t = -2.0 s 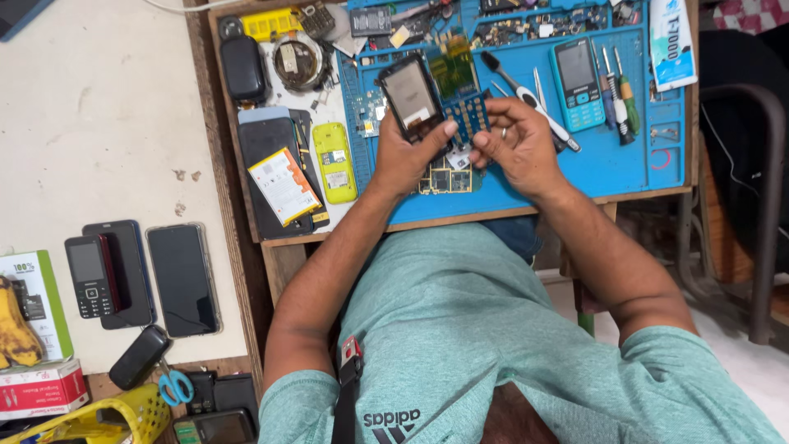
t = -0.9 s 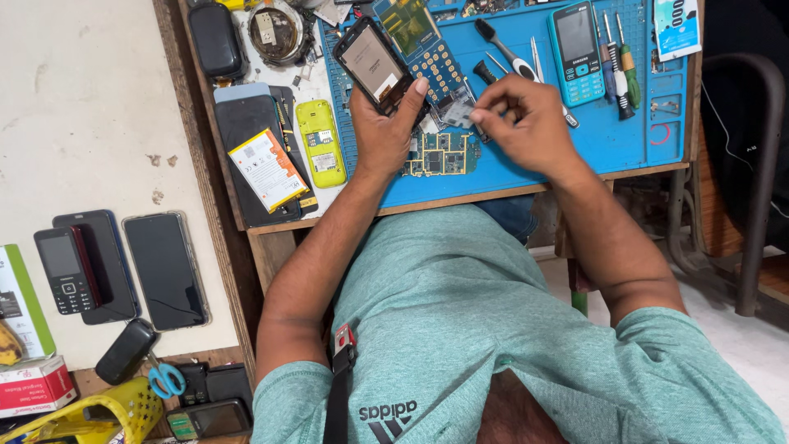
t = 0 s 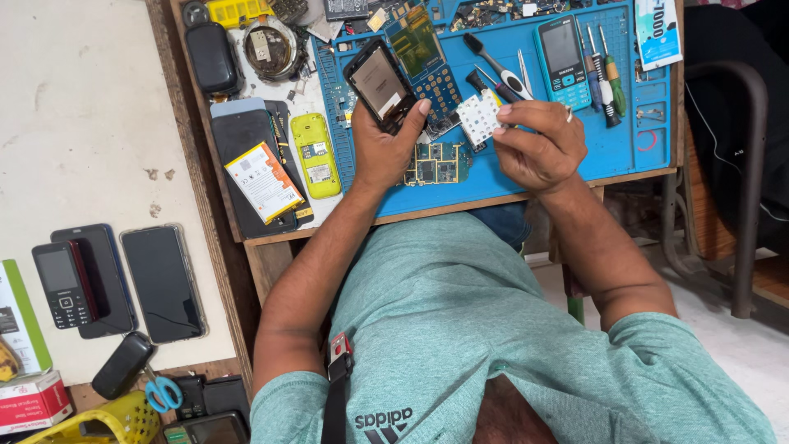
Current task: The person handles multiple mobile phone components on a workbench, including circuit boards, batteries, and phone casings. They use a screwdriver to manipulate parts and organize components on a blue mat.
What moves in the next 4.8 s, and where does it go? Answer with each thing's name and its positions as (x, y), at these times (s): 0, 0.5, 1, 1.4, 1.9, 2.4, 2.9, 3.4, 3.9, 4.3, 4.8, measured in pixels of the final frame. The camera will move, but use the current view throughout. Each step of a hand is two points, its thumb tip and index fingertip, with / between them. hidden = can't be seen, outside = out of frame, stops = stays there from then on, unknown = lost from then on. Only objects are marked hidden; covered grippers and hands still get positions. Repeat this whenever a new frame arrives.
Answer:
black phone housing: (381, 85) (382, 89) (382, 90) (383, 90) (403, 92) (411, 96) (408, 95) (409, 94) (409, 97) (405, 95) (395, 90)
blue phone circuit board with keypad contacts: (425, 67) (426, 70) (427, 70) (427, 71) (451, 72) (461, 77) (458, 78) (458, 77) (459, 81) (456, 83) (447, 74)
white keypad dome sheet: (481, 116) (481, 116) (483, 123) (479, 122) (459, 120) (454, 119) (455, 118) (457, 118) (460, 118) (459, 118) (469, 107)
left hand: (426, 104)/(410, 91) (426, 107)/(412, 93) (426, 108)/(413, 93) (427, 108)/(414, 96) (441, 119)/(427, 81) (449, 124)/(436, 81) (448, 124)/(435, 81) (448, 125)/(435, 84) (450, 127)/(436, 87) (445, 124)/(434, 91) (441, 118)/(424, 83)
right hand: (493, 120)/(500, 132) (486, 129)/(495, 135) (488, 130)/(496, 144) (489, 128)/(497, 141) (472, 108)/(475, 98) (468, 106)/(475, 96) (468, 105)/(476, 98) (466, 105)/(477, 95) (467, 103)/(478, 95) (467, 105)/(482, 70) (463, 112)/(473, 65)

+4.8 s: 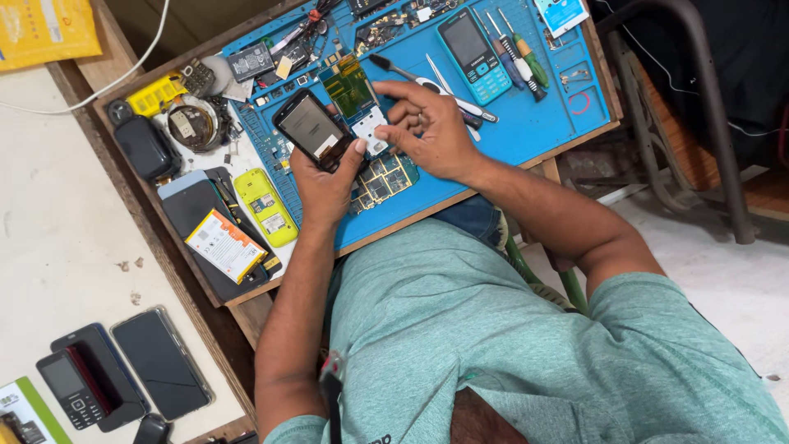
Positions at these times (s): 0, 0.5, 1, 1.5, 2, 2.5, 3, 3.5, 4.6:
black phone housing: (313, 130) (308, 125) (317, 130) (321, 101) (336, 125) (324, 129) (311, 131) (315, 126) (326, 134)
blue phone circuit board with keypad contacts: (356, 101) (350, 97) (353, 101) (371, 121) (378, 115) (370, 108) (356, 103) (340, 110) (325, 132)
white keypad dome sheet: (372, 131) (364, 133) (367, 145) (273, 182) hidden hidden hidden hidden hidden
left hand: (363, 143)/(339, 115) (356, 136)/(332, 108) (357, 144)/(332, 111) (366, 139)/(343, 118) (373, 142)/(352, 116) (367, 137)/(346, 109) (356, 135)/(333, 108) (355, 139)/(335, 112) (328, 137)/(344, 111)
right hand: (381, 131)/(376, 87) (371, 148)/(361, 105) (377, 137)/(378, 123) (292, 171)/(285, 162) (232, 242)/(202, 225) (471, 424)/(485, 429) (375, 124)/(380, 91) (358, 129)/(358, 117) (356, 189)/(350, 147)

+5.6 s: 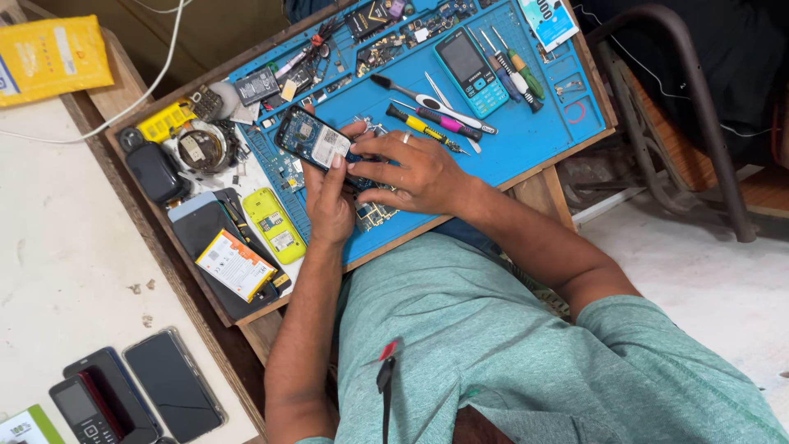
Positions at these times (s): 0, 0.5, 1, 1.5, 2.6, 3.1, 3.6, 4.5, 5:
black phone housing: (323, 148) (322, 158) (332, 158) (341, 158) (349, 160) (372, 167) (382, 156) stops
blue phone circuit board with keypad contacts: (323, 147) (322, 155) (331, 154) (341, 155) (349, 159) (373, 165) (383, 155) stops
left hand: (339, 154)/(311, 110) (325, 154)/(317, 117) (314, 163)/(327, 125) (348, 160)/(335, 123) (362, 164)/(361, 142) (385, 175)/(386, 144) (367, 164)/(372, 138) stops
right hand: (362, 204)/(353, 168) (374, 202)/(358, 182) (380, 203)/(366, 181) (381, 213)/(372, 186) (378, 196)/(378, 160) (386, 146)/(382, 113) (401, 130)/(398, 112) (393, 131)/(388, 115) (396, 127)/(392, 108)

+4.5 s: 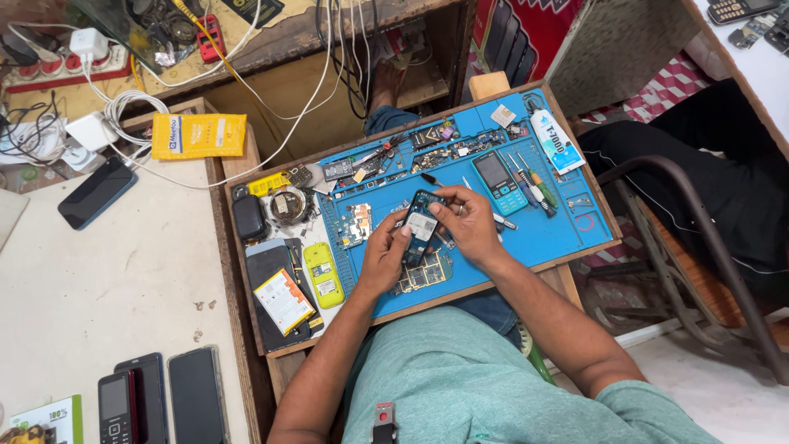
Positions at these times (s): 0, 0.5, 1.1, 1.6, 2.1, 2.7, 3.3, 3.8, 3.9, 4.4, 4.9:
black phone housing: (420, 227) (421, 224) (419, 214) (430, 223) (435, 231) (417, 219) (262, 238) (323, 217) (349, 215) (383, 219) (412, 221)
blue phone circuit board with keypad contacts: (420, 226) (421, 222) (420, 214) hidden hidden (418, 219) (259, 237) (322, 215) (349, 215) (383, 218) (413, 223)
left hand: (409, 230)/(418, 213) (413, 232)/(417, 214) (410, 231)/(404, 217) (413, 242)/(409, 241) (418, 252)/(414, 252) (414, 237)/(405, 220) (276, 238)/(241, 225) (338, 223)/(314, 207) (365, 224)/(346, 207) (396, 233)/(372, 203) (407, 240)/(399, 208)
right hand: (432, 208)/(430, 198) (434, 205)/(434, 194) (441, 208)/(441, 190) (450, 207)/(454, 197) (447, 209)/(454, 201) (444, 216)/(441, 186) (477, 181)/(482, 184) (519, 169)/(520, 162) (534, 168)/(538, 159) (547, 164)/(551, 149) (490, 180)/(497, 163)

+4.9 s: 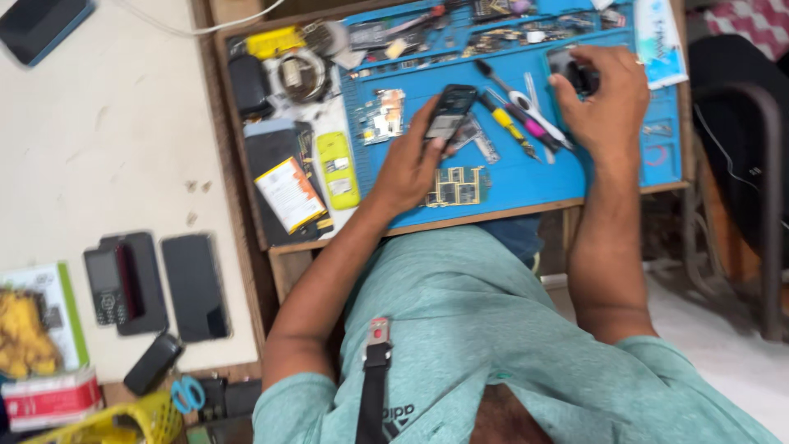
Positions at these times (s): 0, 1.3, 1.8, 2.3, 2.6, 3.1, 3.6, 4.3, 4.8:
black phone housing: (449, 117) (458, 119) (458, 128) (454, 129) (452, 120) (442, 109) (448, 105) (460, 100) (459, 98)
blue phone circuit board with keypad contacts: (449, 120) (458, 120) (458, 130) (455, 131) (452, 120) (442, 109) (449, 105) (462, 98) (460, 96)
left hand: (437, 141)/(437, 97) (437, 137)/(439, 109) (441, 137)/(443, 119) (440, 136)/(443, 115) (434, 130)/(435, 109) (431, 127)/(430, 104) (428, 125)/(434, 101) (428, 125)/(438, 96) (428, 124)/(432, 91)
right hand: (556, 82)/(575, 59) (471, 104)/(472, 88) (469, 119)/(471, 101) (459, 127)/(464, 107) (460, 116)/(467, 88) (458, 115)/(461, 100) (461, 109)/(469, 79) (477, 96)/(488, 63) (478, 94)/(488, 63)

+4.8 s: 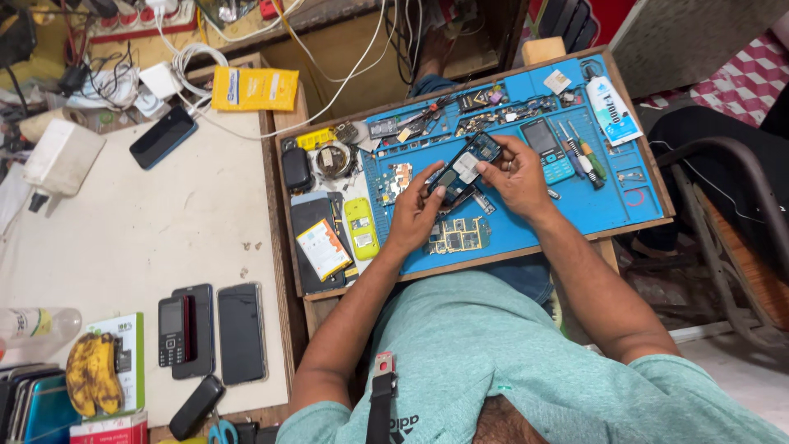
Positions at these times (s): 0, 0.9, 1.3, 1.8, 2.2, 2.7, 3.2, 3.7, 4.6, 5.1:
black phone housing: (464, 169) (465, 174) (459, 177) (460, 175) (455, 184) (454, 192) (455, 190) (440, 184) (376, 190) (393, 177)
blue phone circuit board with keypad contacts: (465, 168) (465, 173) (459, 177) (460, 175) (455, 184) (454, 192) (456, 189) (440, 181) (376, 190) (392, 176)
left hand: (441, 191)/(441, 167) (446, 193)/(447, 173) (453, 201)/(450, 175) (451, 200)/(450, 176) (453, 200)/(446, 172) (459, 209)/(448, 180) (459, 211)/(448, 179) (450, 200)/(438, 175) (390, 204)/(355, 182) (370, 195)/(372, 165)
right hand: (479, 165)/(484, 142) (475, 173)/(483, 145) (470, 177)/(477, 147) (462, 192)/(475, 141) (462, 197)/(467, 148) (463, 201)/(465, 153) (467, 199)/(470, 148) (470, 198)/(472, 153) (461, 244)/(460, 208) (470, 261)/(461, 222)

